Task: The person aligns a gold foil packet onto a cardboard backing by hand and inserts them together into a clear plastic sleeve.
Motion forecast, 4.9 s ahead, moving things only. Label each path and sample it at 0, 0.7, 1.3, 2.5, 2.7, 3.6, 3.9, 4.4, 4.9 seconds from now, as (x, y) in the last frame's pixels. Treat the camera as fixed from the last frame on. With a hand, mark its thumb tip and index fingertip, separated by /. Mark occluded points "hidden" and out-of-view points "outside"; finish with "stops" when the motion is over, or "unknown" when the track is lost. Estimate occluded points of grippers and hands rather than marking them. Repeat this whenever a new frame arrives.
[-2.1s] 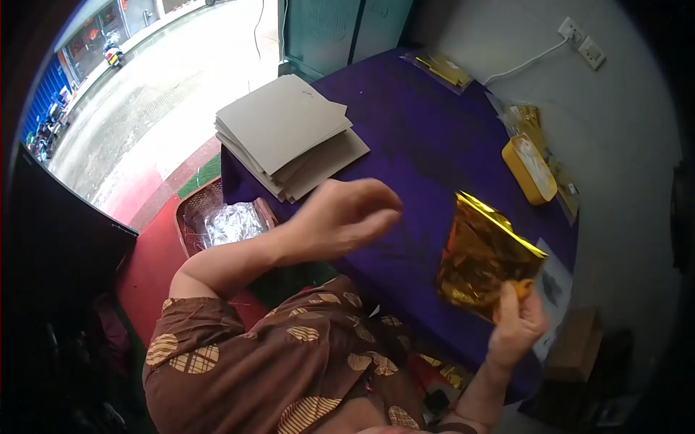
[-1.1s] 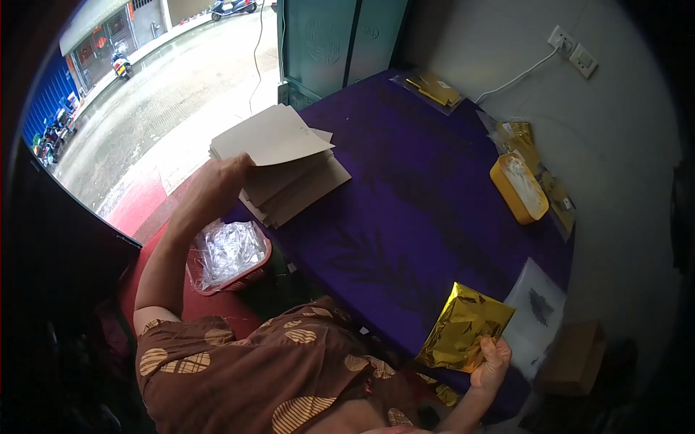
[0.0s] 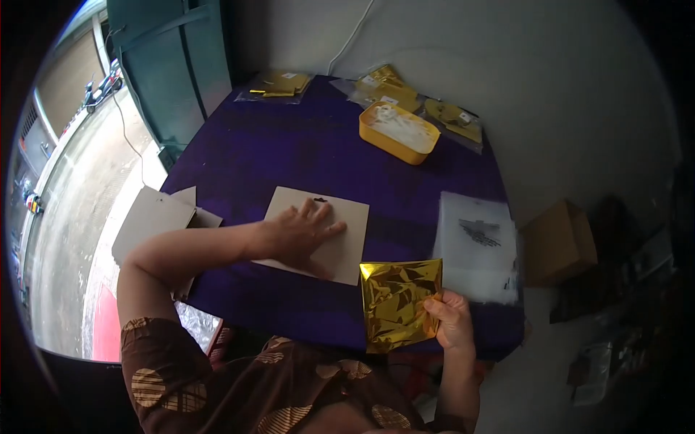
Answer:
gold foil packet: (400, 304) (401, 303) (402, 302) (350, 252) (336, 255) (334, 260) stops
cardboard backing card: (315, 234) (336, 262) stops
left hand: (324, 274)/(341, 226) (376, 101)/(381, 98) (365, 75)/(365, 72) (288, 295)/(293, 261) (268, 288)/(269, 259) (342, 291)/(345, 229) (345, 296)/(351, 235) (345, 299)/(354, 239) (349, 295)/(357, 243)
right hand: (428, 301)/(423, 294) (429, 302)/(422, 295) (429, 304)/(423, 294) (365, 228)/(359, 229) (343, 233)/(340, 236) (369, 221)/(360, 215) (387, 243)/(371, 231) (393, 295)/(382, 283) (387, 303)/(375, 288)

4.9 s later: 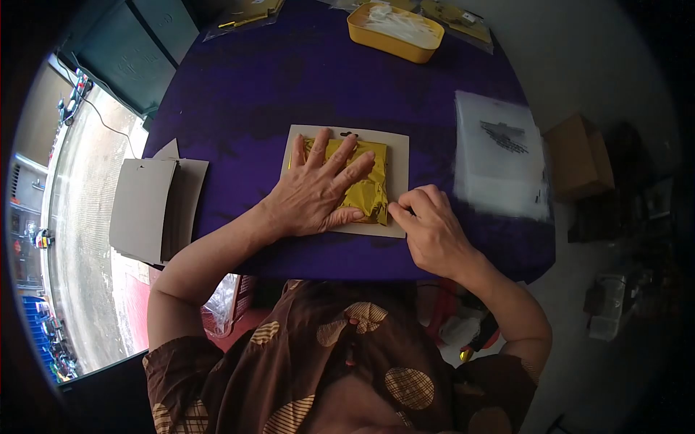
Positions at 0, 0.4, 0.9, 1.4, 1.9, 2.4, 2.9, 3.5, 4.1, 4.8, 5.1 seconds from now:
gold foil packet: (341, 180) (342, 180) (342, 181) (338, 182) (342, 183) (344, 185) (350, 217) (348, 202) (373, 266) (400, 266) (399, 266)
cardboard backing card: (344, 181) (344, 181) (344, 181) (344, 181) (344, 181) (344, 181) (344, 181) (344, 181) (370, 242) (371, 232) (370, 230)
left hand: (365, 219)/(367, 155) (367, 222)/(371, 162) (367, 227)/(375, 169) (367, 228)/(375, 167) (365, 227)/(375, 169) (365, 226)/(376, 170) (372, 257)/(384, 199) (369, 245)/(384, 183) (393, 307)/(406, 254) (400, 292)/(409, 243) (397, 285)/(409, 243)
right hand: (411, 224)/(395, 206) (407, 223)/(392, 211) (418, 231)/(399, 219) (370, 215)/(384, 153) (436, 293)/(395, 284) (371, 310)/(341, 312) (372, 298)/(341, 287) (369, 294)/(337, 296) (422, 295)/(380, 292) (402, 291)/(365, 304) (414, 285)/(379, 293)

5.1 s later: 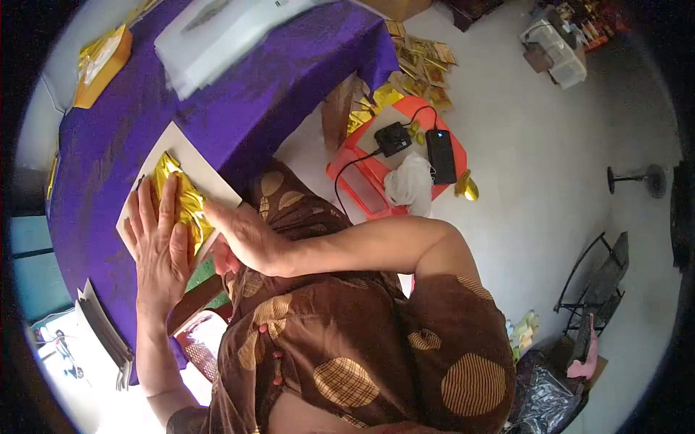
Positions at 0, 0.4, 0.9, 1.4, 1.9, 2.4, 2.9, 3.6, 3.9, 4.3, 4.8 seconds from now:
gold foil packet: (174, 205) (170, 215) (165, 222) (249, 94) (399, 6) (393, 5) (315, 14) (216, 151) (212, 160) (199, 193) (207, 214)
cardboard backing card: (178, 200) (182, 202) (182, 201) (264, 85) (393, 1) (389, 2) (316, 14) (230, 133) (228, 142) (213, 169) (219, 194)
clear plastic sleeve: hidden hidden hidden (177, 26) (215, 22) (207, 21) (92, 175) (119, 234) (120, 229) (133, 227) (133, 223)
left hand: (181, 223)/(169, 180) (177, 228)/(167, 181) (179, 225)/(167, 184) (131, 85)/(129, 74) (203, 47)/(193, 31) (175, 31)/(175, 15) (97, 199)/(85, 197) (140, 249)/(128, 248) (133, 241)/(129, 247) (144, 235)/(144, 235) (144, 235)/(145, 237)
right hand: (209, 204)/(205, 241) (204, 227)/(203, 249) (187, 234)/(192, 254) (292, 120)/(266, 138) (429, 38)/(402, 26) (424, 40)/(397, 28) (361, 38)/(328, 35) (245, 145)/(236, 152) (240, 155)/(231, 154) (224, 190)/(222, 190) (231, 203)/(226, 204)

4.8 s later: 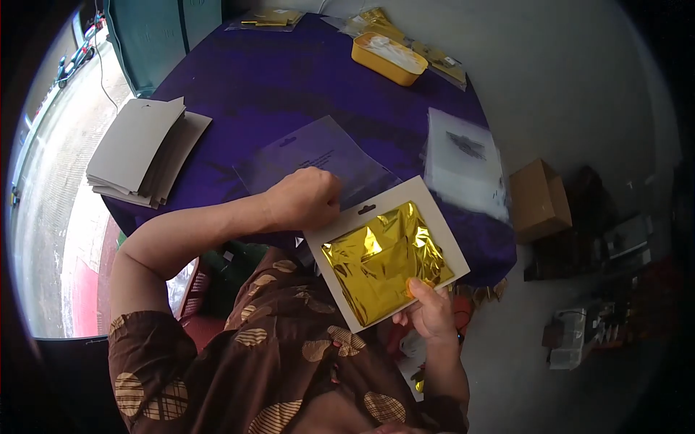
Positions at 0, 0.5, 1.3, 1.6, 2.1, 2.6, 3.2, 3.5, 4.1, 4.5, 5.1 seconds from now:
gold foil packet: (387, 261) (412, 274) (397, 315) (398, 289) (415, 258) (415, 255) (435, 244) (387, 264) (379, 261) stops
cardboard backing card: (387, 254) (425, 263) (418, 309) (415, 273) (415, 249) (414, 245) (443, 233) (388, 255) (381, 251) stops
clear plastic sleeve: (317, 179) (303, 122) (303, 122) (303, 122) (301, 115) (302, 115) (332, 175) (329, 173) (320, 175) stops
left hand: (329, 205)/(323, 204) (370, 225)/(371, 188) (371, 296)/(380, 281) (376, 252)/(398, 225) (300, 139)/(287, 120) (300, 129)/(292, 122) (345, 195)/(335, 190) (344, 195)/(333, 190) (351, 209)/(339, 201) stops
right hand: (416, 280)/(401, 272) (422, 293)/(402, 282) (397, 307)/(403, 282) (404, 306)/(401, 290) (440, 276)/(418, 269) (441, 273)/(422, 262) (459, 269)/(443, 261) (420, 279)/(404, 270) (413, 271)/(395, 268) stops

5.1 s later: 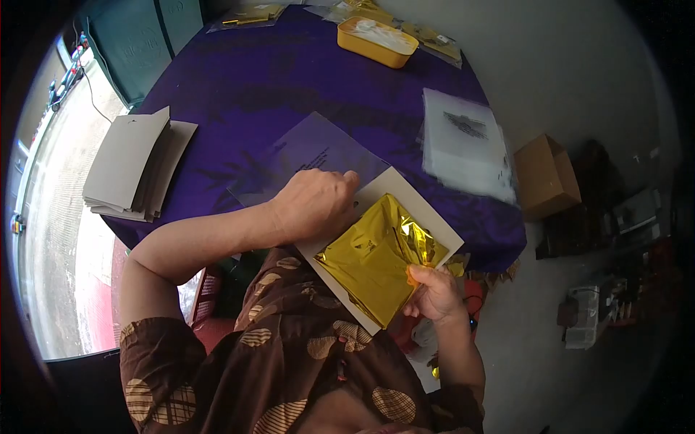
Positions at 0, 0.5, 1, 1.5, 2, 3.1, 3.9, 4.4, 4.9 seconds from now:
gold foil packet: (381, 259) (374, 258) (366, 256) (365, 250) (356, 249) (332, 276) (332, 274) (343, 260) (343, 259)
cardboard backing card: (379, 250) (374, 246) (365, 244) (367, 239) (359, 235) (334, 265) (331, 265) (344, 250) (346, 249)
clear plastic sleeve: (308, 174) (309, 177) (306, 171) (323, 164) (323, 152) (287, 165) (281, 161) (313, 168) (319, 174)
left hand: (346, 200)/(337, 193) (352, 215)/(340, 204) (323, 233)/(325, 217) (306, 228)/(299, 217) (298, 240)/(298, 226) (262, 241)/(279, 221) (253, 231)/(273, 216) (294, 235)/(259, 176) (309, 237)/(314, 205)
right hand: (415, 266)/(399, 262) (411, 262)/(392, 259) (393, 265)/(374, 262) (392, 266)/(377, 258) (384, 266)/(363, 263) (366, 295)/(343, 291) (360, 292)/(336, 292) (367, 281)/(345, 287) (369, 278)/(344, 287)

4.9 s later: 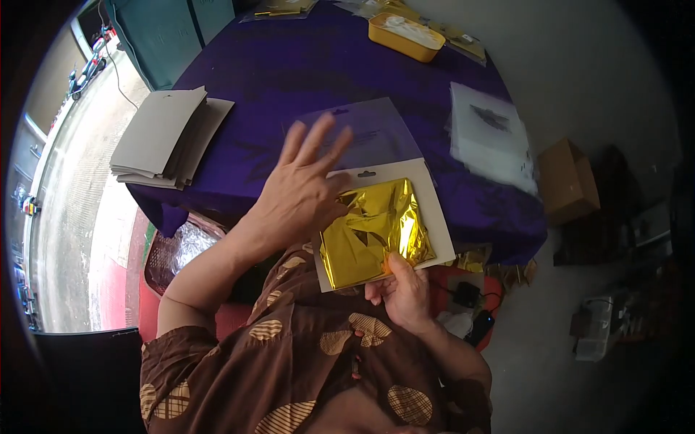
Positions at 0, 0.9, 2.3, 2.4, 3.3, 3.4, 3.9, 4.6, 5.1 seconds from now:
cardboard backing card: (377, 224) (377, 225) (375, 225) (377, 225) (383, 230) (384, 229) (383, 224) (375, 224) (361, 227)
clear plastic sleeve: (356, 145) (350, 151) (356, 147) (357, 147) (347, 152) (349, 152) (348, 151) (344, 146) (327, 154)
left hand: (342, 207)/(349, 176) (368, 201)/(365, 169) (356, 183)/(350, 172) (359, 183)/(352, 174) (359, 193)/(349, 183) (361, 193)/(349, 184) (352, 204)/(349, 193) (343, 224)/(357, 203) (307, 207)/(294, 222)
right hand: (398, 253)/(372, 262) (403, 250)/(375, 261) (397, 257)/(373, 264) (400, 257)/(373, 262) (413, 255)/(392, 258) (412, 256)/(392, 253) (411, 248)/(392, 253) (405, 240)/(385, 249) (397, 243)/(372, 253)

